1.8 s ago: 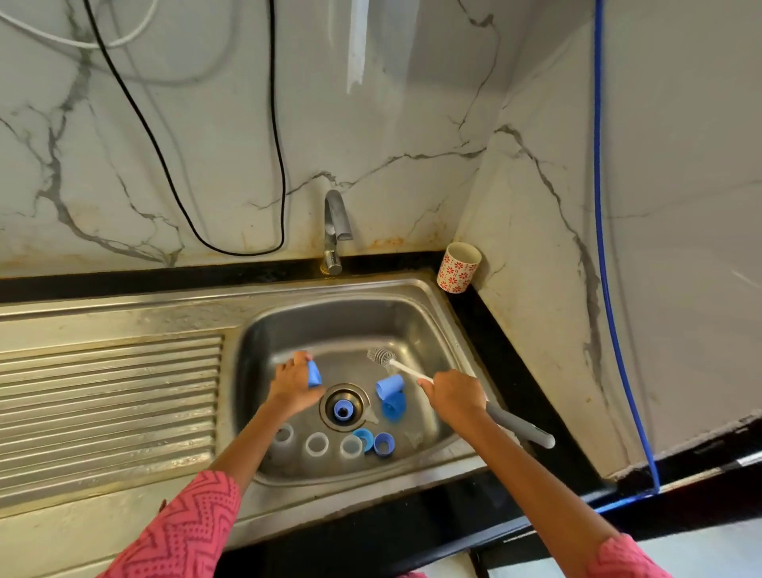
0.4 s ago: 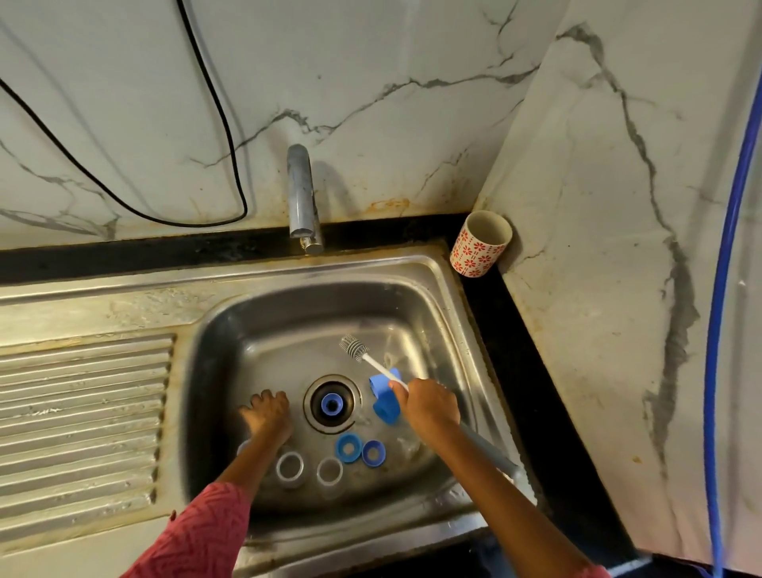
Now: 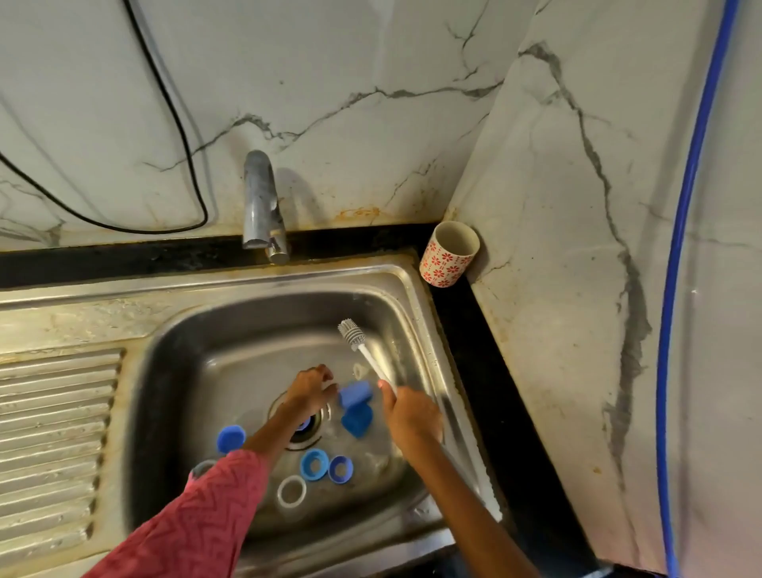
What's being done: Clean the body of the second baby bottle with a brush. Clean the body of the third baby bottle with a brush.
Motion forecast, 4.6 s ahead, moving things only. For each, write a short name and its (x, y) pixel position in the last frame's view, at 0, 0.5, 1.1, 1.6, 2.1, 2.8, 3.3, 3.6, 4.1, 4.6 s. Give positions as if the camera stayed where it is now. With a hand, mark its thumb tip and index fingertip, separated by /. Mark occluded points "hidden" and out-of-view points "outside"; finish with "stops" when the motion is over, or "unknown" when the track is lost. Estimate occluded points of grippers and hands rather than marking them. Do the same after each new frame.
white and grey bottle brush: (379, 372) (393, 383) (334, 362) (350, 365) (366, 362) (362, 365) (347, 371) (355, 371) (369, 387) (355, 397)
light blue bottle cap: (356, 393) (352, 381) (225, 303) (261, 274) (293, 340) (273, 302) (255, 235) (274, 258) (273, 336) (280, 348)
left hand: (339, 384)/(332, 376) (360, 387)/(345, 368) (252, 261)/(238, 289) (269, 251)/(264, 258) (292, 316)/(297, 330) (273, 276)/(279, 285) (259, 231)/(252, 241) (284, 239)/(268, 240) (270, 320)/(272, 337) (279, 317)/(288, 306)
right hand: (384, 377)/(393, 403) (396, 384)/(406, 405) (337, 367)/(349, 384) (354, 369)/(365, 385) (371, 365)/(378, 383) (365, 372)/(377, 390) (353, 375)/(366, 397) (361, 374)/(374, 392) (375, 391)/(384, 413) (354, 425)/(384, 417)

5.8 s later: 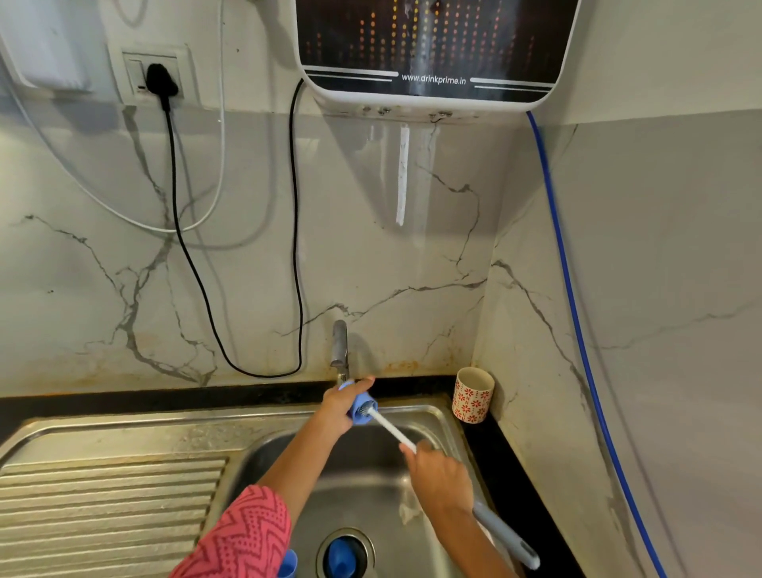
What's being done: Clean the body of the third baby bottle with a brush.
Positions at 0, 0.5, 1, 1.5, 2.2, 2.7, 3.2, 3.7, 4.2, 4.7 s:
light blue bottle cap: (358, 404) (364, 392) (359, 396) (370, 404) (351, 405) (360, 410) (376, 425) (368, 410) (367, 409) (369, 400)
left hand: (374, 384)/(364, 382) (366, 376)/(370, 392) (368, 375)/(368, 381) (366, 388)/(369, 397) (344, 392)/(344, 401) (353, 397)/(354, 404) (381, 416)/(377, 410) (357, 404)/(367, 412) (359, 413)/(362, 417) (355, 408)/(360, 416)
right hand: (393, 480)/(423, 510) (404, 428)/(420, 440) (392, 480)/(419, 482) (410, 440)/(425, 453) (402, 454)/(411, 494) (410, 453)/(419, 490) (408, 455)/(415, 491) (400, 451)/(406, 476) (415, 440)/(417, 476) (392, 454)/(401, 478)

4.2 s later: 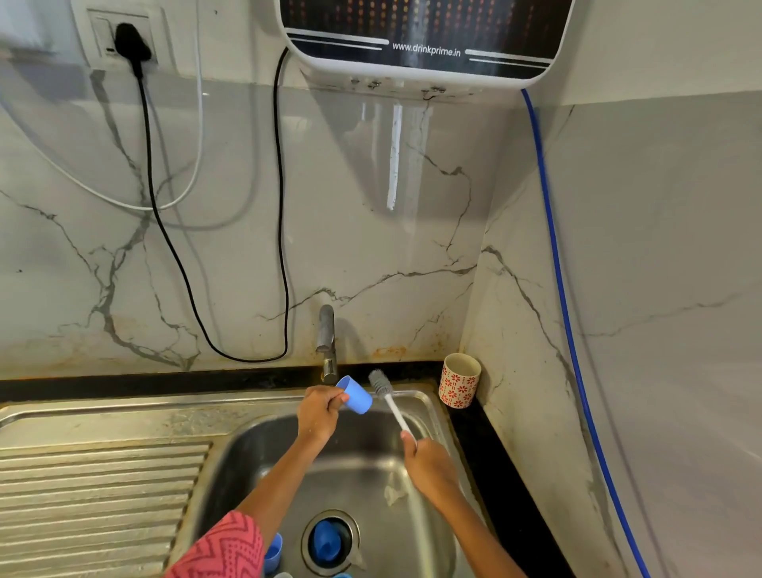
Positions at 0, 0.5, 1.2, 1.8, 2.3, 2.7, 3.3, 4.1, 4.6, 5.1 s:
white and grey bottle brush: (404, 427) (380, 436) (360, 446) (379, 463) (355, 482) (366, 497) (374, 515) (371, 506) (376, 504) (367, 493)
light blue bottle cap: (354, 394) (355, 386) (330, 410) (321, 435) (311, 463) (255, 481) (266, 494) stops
darker blue domed bottle cap: (326, 540) (326, 540) (326, 540) (326, 540) (326, 540) (326, 540) (326, 540) (326, 540) (337, 530) (314, 386)
left hand: (346, 398)/(348, 402) (341, 393)/(347, 401) (321, 422)/(333, 423) (306, 442)/(311, 439) (305, 459)/(309, 460) (264, 479)/(257, 491) (263, 511)/(258, 516) (295, 491)/(300, 469) (334, 535)/(338, 504) (331, 369)/(314, 382)
right hand: (401, 425)/(402, 460) (378, 439)/(386, 462) (364, 456)/(362, 493) (381, 462)/(381, 498) (357, 484)/(368, 516) (372, 499)/(386, 520) (377, 512)/(391, 546) (374, 506)/(386, 543) (378, 504)/(388, 540) (370, 495)/(377, 530)

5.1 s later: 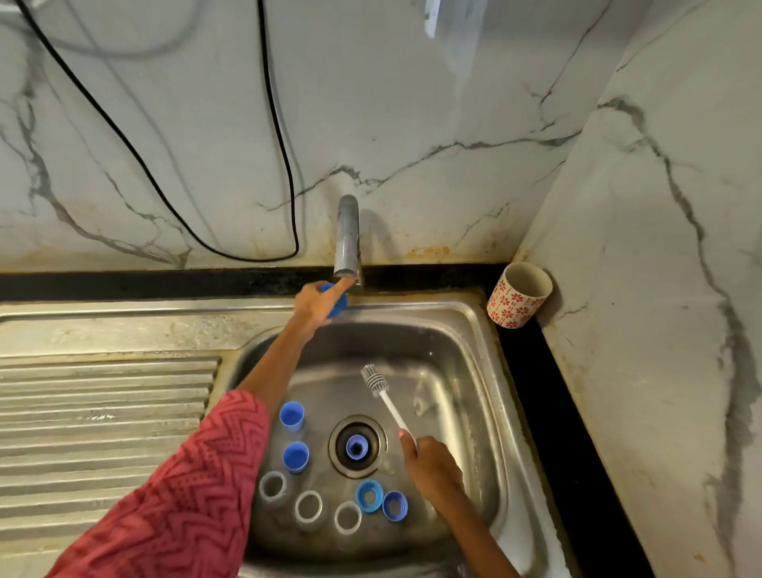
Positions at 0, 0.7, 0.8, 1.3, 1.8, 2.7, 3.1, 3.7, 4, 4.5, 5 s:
white and grey bottle brush: (399, 421) (415, 422) (417, 422) (430, 419) (444, 423) (436, 415) (392, 419) (383, 405) (414, 410) (433, 425) (440, 412)
darker blue domed bottle cap: (335, 300) (357, 320) (364, 358) (361, 324) (369, 346) (368, 331) (333, 315) (350, 305) (334, 382) (378, 361) (384, 341)
left hand: (356, 281)/(335, 292) (358, 302)/(363, 318) (367, 334)/(368, 350) (345, 316)/(369, 315) (377, 325)/(372, 331) (370, 314)/(374, 321) (336, 290)/(328, 297) (368, 282)/(358, 285) (369, 365)/(345, 363) (381, 391)/(391, 350) (376, 340)/(385, 327)
right hand: (403, 426)/(410, 458) (417, 426)/(423, 458) (420, 428)/(426, 461) (432, 424)/(442, 462) (449, 427)/(454, 468) (441, 420)/(448, 460) (397, 418)/(411, 454) (384, 407)/(393, 441) (416, 416)/(430, 452) (438, 430)/(450, 429) (444, 415)/(456, 408)

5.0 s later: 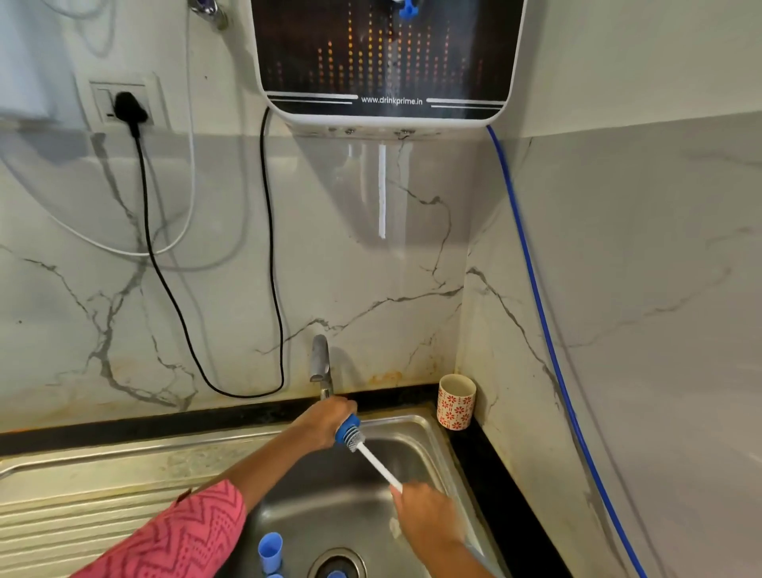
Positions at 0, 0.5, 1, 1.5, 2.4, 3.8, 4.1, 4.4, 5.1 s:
white and grey bottle brush: (391, 479) (392, 460) (389, 468) (385, 471) (385, 477) (390, 479) (396, 480) (374, 504) (378, 488)
darker blue domed bottle cap: (346, 429) (353, 402) (343, 417) (329, 415) (334, 433) (339, 441) (347, 451) (340, 448) (329, 463)
left hand: (342, 432)/(348, 421) (350, 395)/(352, 385) (343, 418)/(343, 409) (328, 425)/(329, 405) (330, 407)/(340, 422) (334, 445)/(339, 446) (340, 454)/(344, 458) (330, 455)/(344, 456) (320, 467)/(327, 463)
right hand: (392, 476)/(404, 479) (392, 459)/(408, 471) (389, 467)/(409, 475) (387, 470)/(407, 479) (386, 483)/(399, 523) (393, 483)/(399, 509) (399, 482)/(404, 508) (369, 505)/(378, 551) (378, 498)/(387, 538)

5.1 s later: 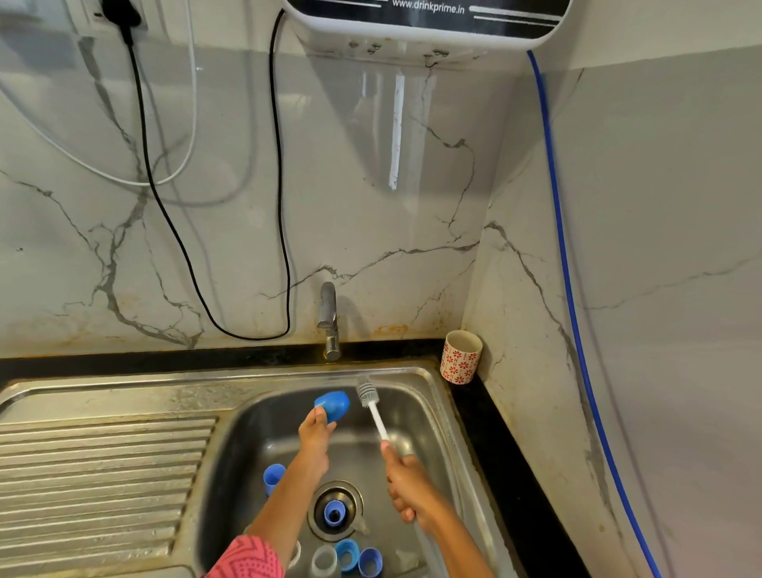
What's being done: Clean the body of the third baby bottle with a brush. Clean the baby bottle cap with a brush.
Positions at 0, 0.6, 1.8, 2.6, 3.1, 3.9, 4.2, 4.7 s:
white and grey bottle brush: (382, 433) (387, 450) (370, 483) (375, 475) (385, 476) (402, 472) (397, 480) (392, 480)
darker blue domed bottle cap: (333, 406) (354, 433) (294, 442) (290, 447) stops
left hand: (325, 409)/(332, 406) (341, 427)/(345, 442) (293, 443)/(296, 448) (301, 448)/(304, 441) (343, 536)/(343, 536) (327, 498)/(324, 502) (317, 496)/(317, 500) (316, 493)/(317, 486)
right hand: (381, 441)/(389, 477) (385, 449)/(395, 484) (371, 485)/(383, 519) (378, 473)/(386, 507) (385, 479)/(396, 511) (405, 478)/(412, 511) (398, 481)/(405, 515) (394, 480)/(401, 514)

